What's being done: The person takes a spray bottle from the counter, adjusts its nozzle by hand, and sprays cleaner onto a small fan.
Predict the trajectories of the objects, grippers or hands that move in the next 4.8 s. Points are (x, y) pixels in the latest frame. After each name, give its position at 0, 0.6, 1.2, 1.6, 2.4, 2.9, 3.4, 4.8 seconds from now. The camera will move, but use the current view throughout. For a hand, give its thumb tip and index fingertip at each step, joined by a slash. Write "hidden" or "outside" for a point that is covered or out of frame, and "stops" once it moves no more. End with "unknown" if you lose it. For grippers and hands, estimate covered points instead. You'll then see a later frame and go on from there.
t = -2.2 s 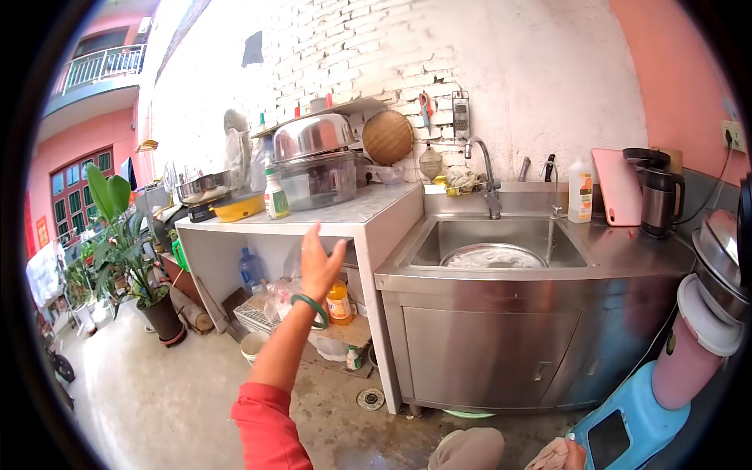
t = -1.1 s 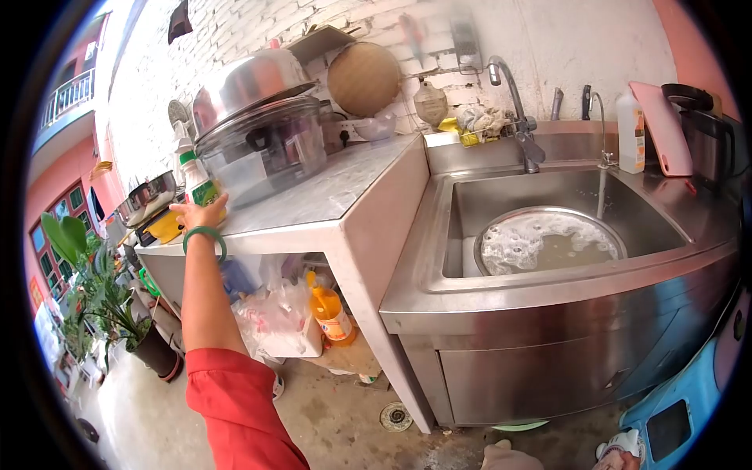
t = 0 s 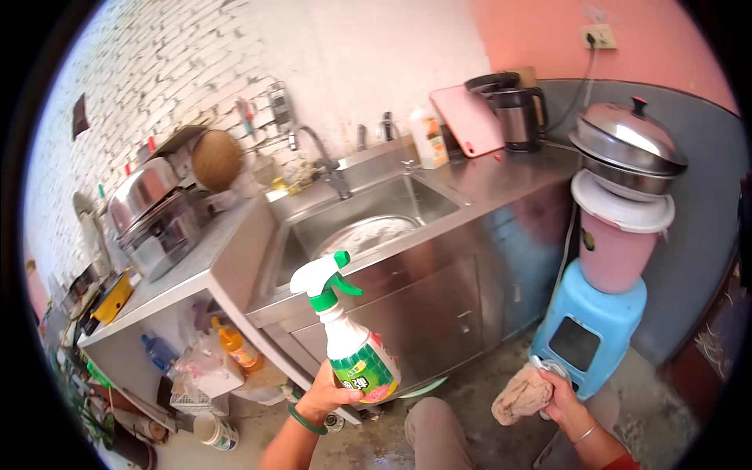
white spray bottle with green trigger: (354, 350) (583, 391) (548, 367) (532, 353) (521, 358) (552, 344) (563, 361) (616, 365)
beige cleaning cloth: (522, 395) (580, 382) (600, 346) (525, 158) (486, 188) stops
left hand: (366, 396)/(375, 338) (547, 430)/(593, 390) (536, 398)/(556, 366) (526, 378)/(539, 350) (494, 372)/(546, 372) (533, 348)/(558, 356) (552, 359)/(568, 380) (542, 386)/(545, 388)
right hand: (541, 373)/(531, 370) (595, 367)/(577, 368) (623, 324)/(608, 321) (530, 148)/(526, 134) (550, 332)/(517, 316) (560, 321)/(553, 312) (568, 345)/(561, 341) (617, 353)/(616, 352)

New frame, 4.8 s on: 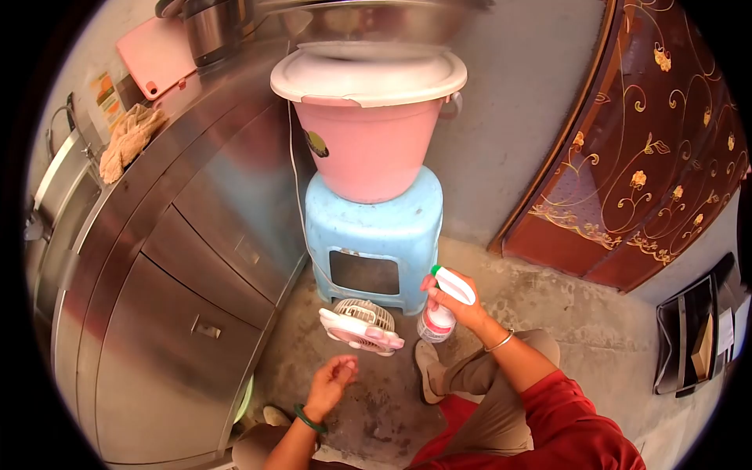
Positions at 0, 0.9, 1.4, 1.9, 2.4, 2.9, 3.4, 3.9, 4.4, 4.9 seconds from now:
white spray bottle with green trigger: (441, 311) (479, 357) (481, 353) (474, 307) (462, 313) (463, 306) stops
left hand: (350, 365)/(355, 360) (452, 346)/(435, 340) (452, 337)/(437, 355) (354, 351)/(361, 367) (347, 392)/(349, 399) (356, 391)/(352, 396) stops
right hand: (432, 292)/(430, 288) (457, 368)/(447, 361) (459, 366)/(453, 363) (457, 278)/(451, 273) (447, 279)/(451, 279) (451, 276)/(457, 277) (456, 271)/(458, 277) (453, 276)/(457, 278) (461, 264)/(461, 269) (459, 269)/(459, 270)

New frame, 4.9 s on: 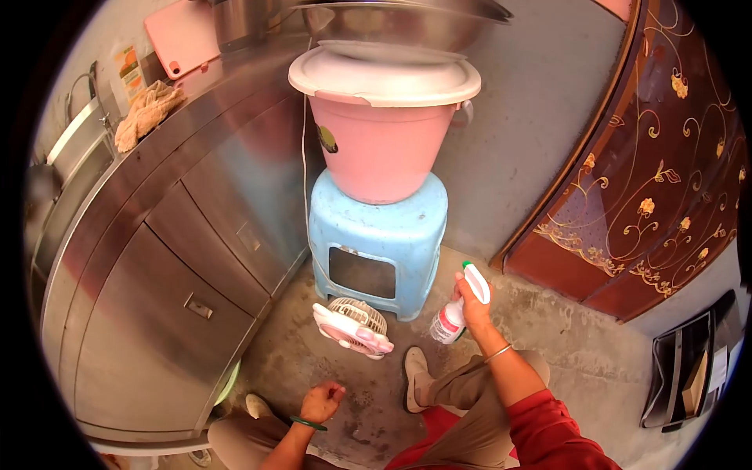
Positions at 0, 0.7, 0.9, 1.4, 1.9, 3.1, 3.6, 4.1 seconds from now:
white spray bottle with green trigger: (455, 311) (459, 310) (459, 310) (442, 330) (439, 331) (442, 317) (448, 331) (503, 384)
left hand: (343, 390)/(340, 392) (345, 390)/(340, 391) (345, 391)/(340, 392) (343, 390)/(339, 392) (344, 389)/(338, 390) (348, 390)/(342, 390) (352, 374)/(351, 372) (505, 350)/(503, 324)
right hand: (455, 278)/(455, 280) (467, 265)/(463, 272) (463, 265)/(458, 265) (426, 301)/(433, 303) (425, 304)/(433, 306) (433, 285)/(436, 291) (458, 312)/(446, 308) (537, 339)/(512, 357)

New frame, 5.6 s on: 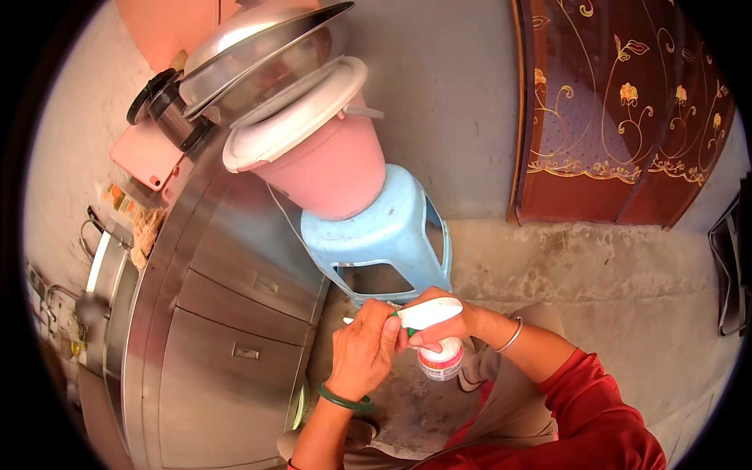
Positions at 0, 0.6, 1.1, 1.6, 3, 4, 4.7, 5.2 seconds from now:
white spray bottle with green trigger: (438, 344) (453, 287) (452, 290) (432, 295) (425, 302) (401, 329) (405, 329) (401, 322)
left hand: (396, 316)/(393, 323) (376, 354)/(374, 356) (391, 346)/(388, 343) (383, 321)/(380, 316) (374, 314)/(370, 303) (387, 317)/(383, 318) (385, 315)/(389, 328) (374, 304)/(386, 323)
right hand: (416, 342)/(408, 347) (425, 257)/(433, 258) (426, 265)/(437, 266) (417, 279)/(421, 278) (414, 292)/(415, 289) (393, 331)/(389, 327) (394, 332)/(387, 328) (390, 324)/(388, 318)

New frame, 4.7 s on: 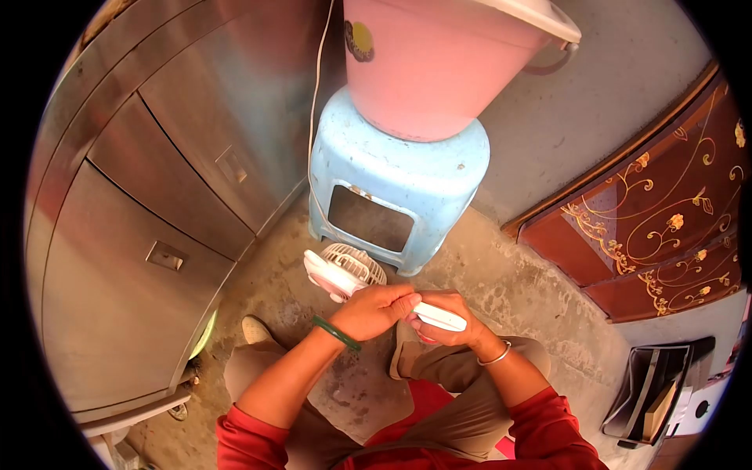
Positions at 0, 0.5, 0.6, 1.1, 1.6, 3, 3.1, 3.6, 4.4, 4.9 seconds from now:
white spray bottle with green trigger: (435, 325) (435, 317) (450, 303) (482, 286) (499, 269) (507, 242) (498, 240) (506, 244) (455, 236) (387, 199)
left hand: (417, 298)/(406, 313) (408, 277)/(408, 306) (399, 270)/(400, 299) (394, 289)/(393, 309) (394, 292)/(390, 310) (387, 284)/(375, 285) (386, 285)/(374, 285) (384, 283)/(374, 285) (382, 283)/(371, 284) (366, 276)/(356, 279)
right hand: (416, 323)/(410, 315) (419, 312)/(418, 304) (448, 281)/(446, 276) (483, 247)/(482, 254) (507, 219)/(504, 230) (476, 196)/(477, 199) (468, 191)/(471, 198) (476, 192)/(480, 200) (419, 190)/(429, 204) (345, 145)/(356, 155)

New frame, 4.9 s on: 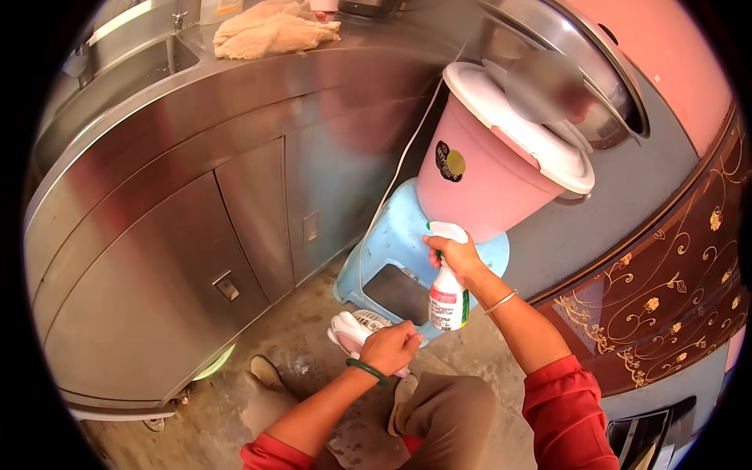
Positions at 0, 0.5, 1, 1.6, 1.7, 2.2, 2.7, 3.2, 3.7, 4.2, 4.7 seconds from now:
white spray bottle with green trigger: (448, 286) (437, 276) (445, 284) (444, 318) (439, 323) (456, 343) (469, 351) (419, 303) (420, 320) (452, 382) (449, 383)
left hand: (421, 338)/(410, 341) (414, 336)/(401, 338) (414, 337)/(403, 339) (413, 337)/(400, 339) (413, 338)/(400, 341) (412, 342)/(400, 343) (413, 341)/(402, 343) (410, 334)/(399, 336) (404, 338)/(392, 338) (402, 340)/(392, 340) (410, 345)/(399, 345)
right hand: (424, 240)/(430, 249) (418, 225)/(425, 234) (426, 233)/(431, 243) (426, 279)/(431, 290) (423, 287)/(428, 292) (445, 312)/(449, 315) (463, 324)/(466, 327) (399, 266)/(407, 275) (406, 297)/(407, 298) (448, 359)/(450, 362) (445, 365)/(447, 366)

